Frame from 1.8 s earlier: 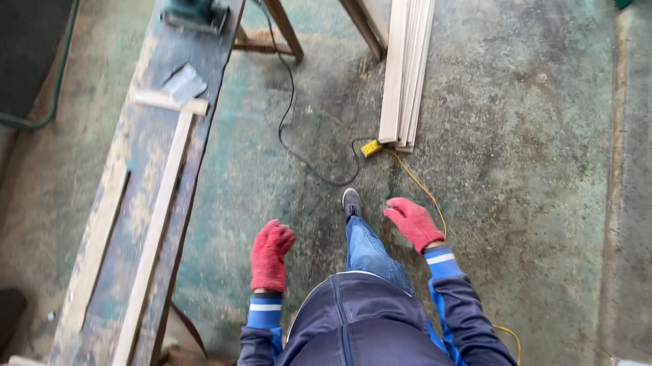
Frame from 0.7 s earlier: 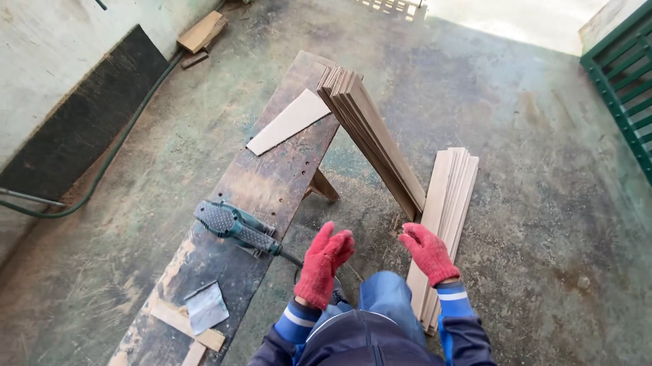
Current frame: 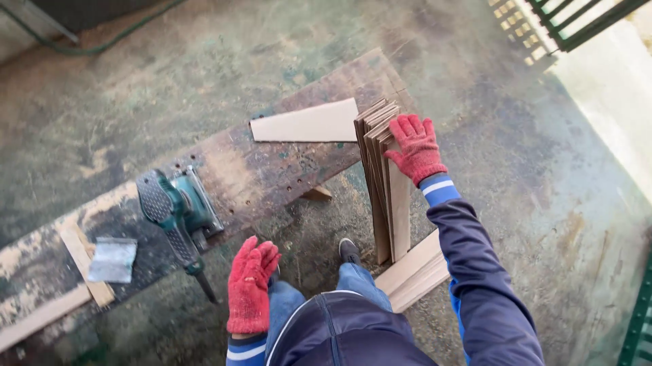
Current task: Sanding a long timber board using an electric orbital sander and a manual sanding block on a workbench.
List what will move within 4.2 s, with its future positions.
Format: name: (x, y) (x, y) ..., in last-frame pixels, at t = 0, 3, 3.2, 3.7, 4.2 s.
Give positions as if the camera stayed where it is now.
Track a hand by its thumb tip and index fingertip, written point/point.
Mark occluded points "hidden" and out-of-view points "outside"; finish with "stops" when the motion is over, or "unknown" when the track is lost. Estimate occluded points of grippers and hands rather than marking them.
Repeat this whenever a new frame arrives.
long pale timber board: (400, 198) outside outside outside (125, 347)
left hand: (254, 259)/(255, 241) outside outside outside (164, 328)/(162, 325)
right hand: (389, 155)/(391, 122) (265, 234)/(267, 218) (276, 245)/(285, 229) unknown

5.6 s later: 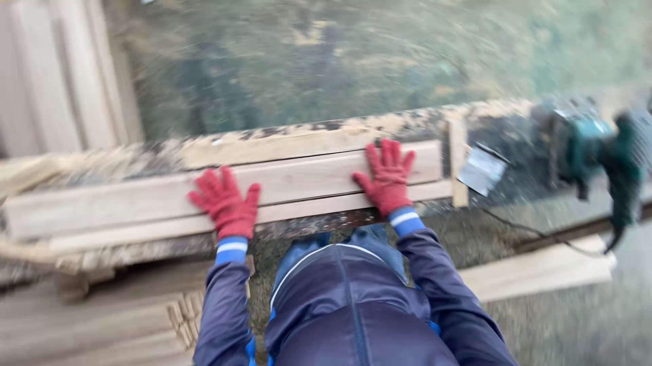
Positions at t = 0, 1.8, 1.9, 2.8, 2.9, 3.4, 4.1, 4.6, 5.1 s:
long pale timber board: (239, 187) (260, 152) stops
teal electric orbital sander: (601, 155) hidden (430, 184) (250, 188) (248, 185) (224, 194) (122, 220) (54, 240) (74, 233)
left hand: (260, 185)/(224, 166) (298, 244)/(284, 231) (292, 251)/(283, 238) (292, 178)/(294, 169) (292, 177)/(293, 168) (270, 186)/(274, 173) (153, 208)/(178, 195) (84, 216)/(119, 206) (92, 214)/(128, 205)

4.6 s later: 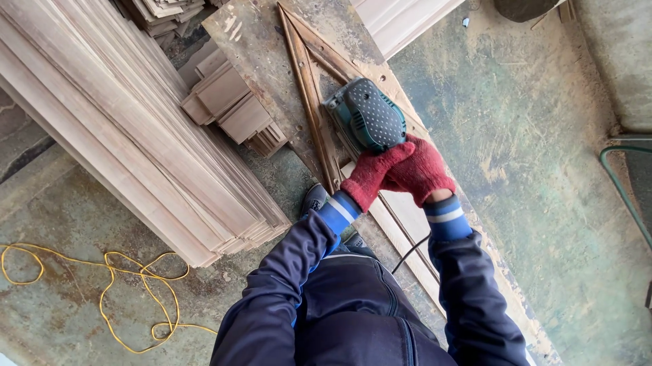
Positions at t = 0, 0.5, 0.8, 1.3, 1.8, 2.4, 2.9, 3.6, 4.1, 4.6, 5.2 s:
teal electric orbital sander: (367, 117) (378, 132) (401, 161) (444, 214) (493, 275) (475, 273) (436, 229) (371, 157) (341, 111) (389, 175) (472, 281)
left hand: (408, 144)/(393, 144) (422, 158)/(407, 159) (440, 189)/(422, 186) (479, 248)/(455, 239) (532, 328)/(519, 325) (517, 326)/(510, 322) (478, 271)/(468, 266) (419, 184)/(403, 182) (387, 129)/(371, 135) (432, 200)/(412, 195) (522, 325)/(489, 306)
right hand: (400, 148)/(393, 144) (410, 163)/(401, 161) (427, 197)/(423, 192) (457, 253)/(461, 249) (496, 319)/(500, 318) (491, 315)/(495, 318) (454, 271)/(449, 257) (395, 192)/(399, 184) (366, 165)/(375, 154) (406, 223)/(411, 205) (487, 318)/(487, 298)

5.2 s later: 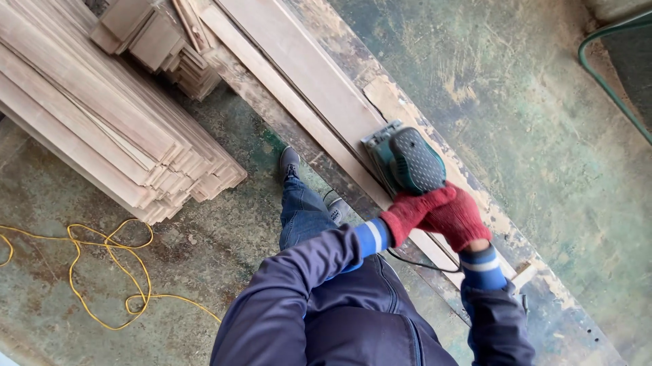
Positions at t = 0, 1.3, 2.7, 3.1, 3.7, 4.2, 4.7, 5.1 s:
teal electric orbital sander: (407, 159) (377, 150) (213, 36) (290, 86) (409, 202) (464, 253) (433, 226) (361, 162)
left hand: (454, 179)/(433, 184) (420, 173)/(407, 181) (243, 36)/(266, 64) (330, 102)/(332, 115) (457, 229)/(433, 225) (505, 303)/(495, 301) (477, 258)/(456, 261) (410, 185)/(391, 185)
right hand: (430, 193)/(432, 178) (394, 201)/(402, 175) (253, 82)/(271, 70) (311, 126)/(331, 123) (423, 234)/(430, 228) (467, 294)/(477, 288) (451, 261)/(455, 262) (380, 193)/(385, 191)

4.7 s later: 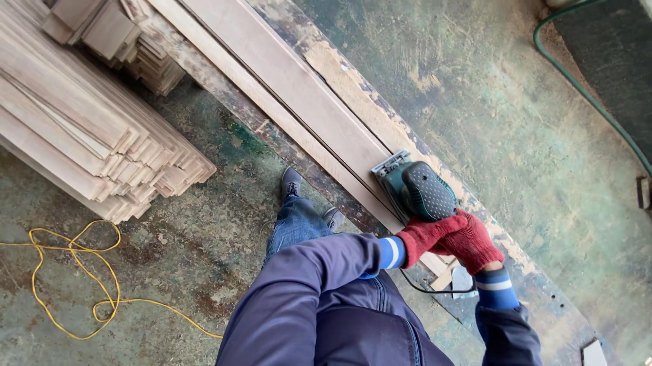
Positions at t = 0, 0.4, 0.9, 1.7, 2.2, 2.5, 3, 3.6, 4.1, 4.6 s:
teal electric orbital sander: (418, 189) (336, 125) (288, 69) (419, 164) (474, 220) (464, 214) (432, 164) (467, 229) (425, 195) (393, 174)
left hand: (462, 213)/(444, 225) (384, 136)/(370, 147) (297, 88)/(317, 98) (460, 185)/(439, 183) (527, 249)/(493, 244) (514, 238)/(488, 240) (475, 190)/(446, 187) (519, 264)/(501, 263) (479, 219)/(451, 212) (432, 193)/(417, 189)
right hand: (437, 220)/(443, 223) (357, 152)/(364, 153) (344, 112)/(343, 119) (447, 191)/(442, 182) (481, 263)/(486, 242) (493, 233)/(482, 239) (454, 201)/(453, 193) (489, 258)/(486, 258) (457, 229)/(450, 218) (426, 208)/(422, 196)

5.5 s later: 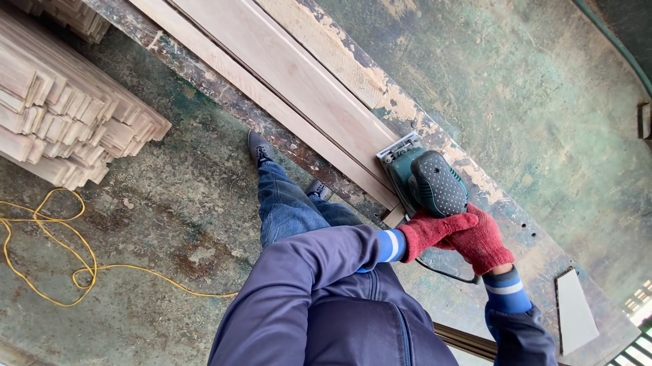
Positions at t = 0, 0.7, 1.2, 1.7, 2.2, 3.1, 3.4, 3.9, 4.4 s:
teal electric orbital sander: (426, 181) (361, 99) (274, 27) (293, 64) (395, 141) (400, 164) (374, 146) (303, 93) (228, 37)
left hand: (469, 209)/(454, 220) (408, 123)/(391, 130) (303, 53)/(318, 61) (312, 81)/(330, 92) (435, 175)/(432, 166) (447, 186)/(427, 190) (421, 163)/(401, 172) (350, 110)/(345, 130) (267, 42)/(278, 70)
right hand: (447, 218)/(444, 208) (389, 135)/(391, 119) (293, 70)/(302, 66) (337, 102)/(346, 109) (411, 183)/(423, 182) (413, 219)/(425, 193) (386, 191)/(401, 174) (308, 129)/(328, 118) (240, 76)/(265, 71)

